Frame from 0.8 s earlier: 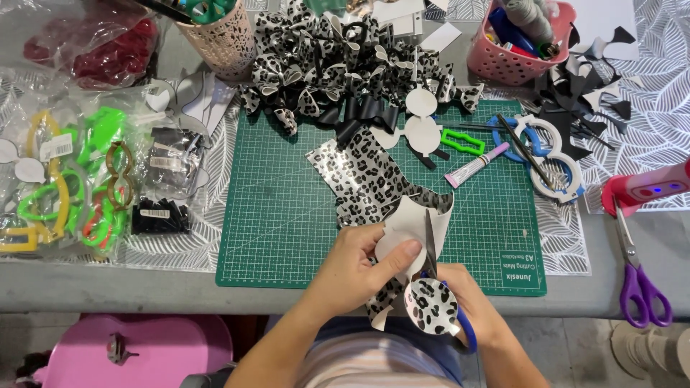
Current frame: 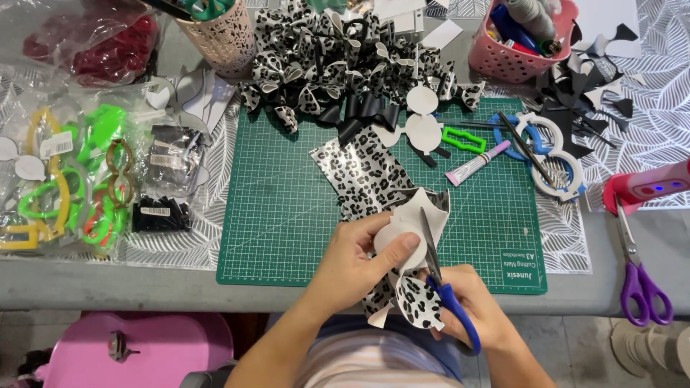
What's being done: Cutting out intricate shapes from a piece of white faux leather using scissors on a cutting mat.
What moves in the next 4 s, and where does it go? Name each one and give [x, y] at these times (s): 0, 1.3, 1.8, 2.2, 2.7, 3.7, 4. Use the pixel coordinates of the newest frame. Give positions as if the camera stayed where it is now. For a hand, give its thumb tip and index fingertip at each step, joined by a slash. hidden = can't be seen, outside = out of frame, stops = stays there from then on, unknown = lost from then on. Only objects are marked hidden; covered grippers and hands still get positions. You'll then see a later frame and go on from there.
blue-handled scissors: [439, 282] [441, 272] [444, 274] [448, 274] stops
left hand: [417, 240]/[400, 257] [419, 235]/[411, 248] [419, 236]/[407, 251] [420, 236]/[411, 246] [420, 238]/[417, 247] [419, 232]/[423, 239] [421, 232]/[424, 238]
right hand: [437, 311]/[431, 324] [426, 307]/[431, 298] [430, 302]/[433, 296] [430, 302]/[447, 306] [429, 295]/[443, 294] [437, 295]/[455, 294] [431, 294]/[445, 295]

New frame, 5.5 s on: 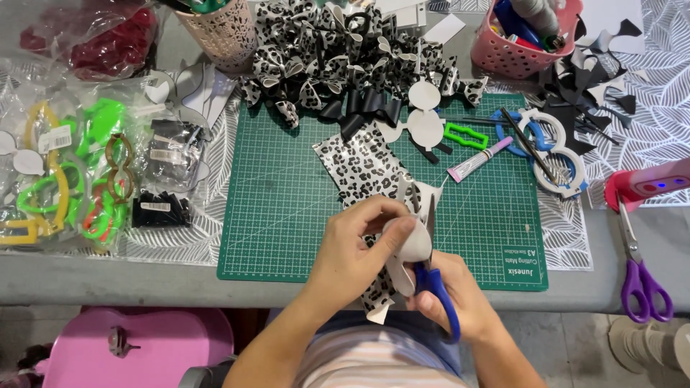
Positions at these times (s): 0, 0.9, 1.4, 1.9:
blue-handled scissors: [425, 272] [460, 225] [465, 230] [446, 225]
leopard-print faux leather with white backing: [390, 216] [367, 217] [371, 218] [378, 219]
left hand: [412, 223]/[412, 226] [373, 177]/[379, 186] [390, 182]/[389, 193] [399, 193]/[402, 197]
right hand: [422, 296]/[408, 290] [462, 264]/[481, 254] [470, 265]/[477, 261] [451, 259]/[448, 253]

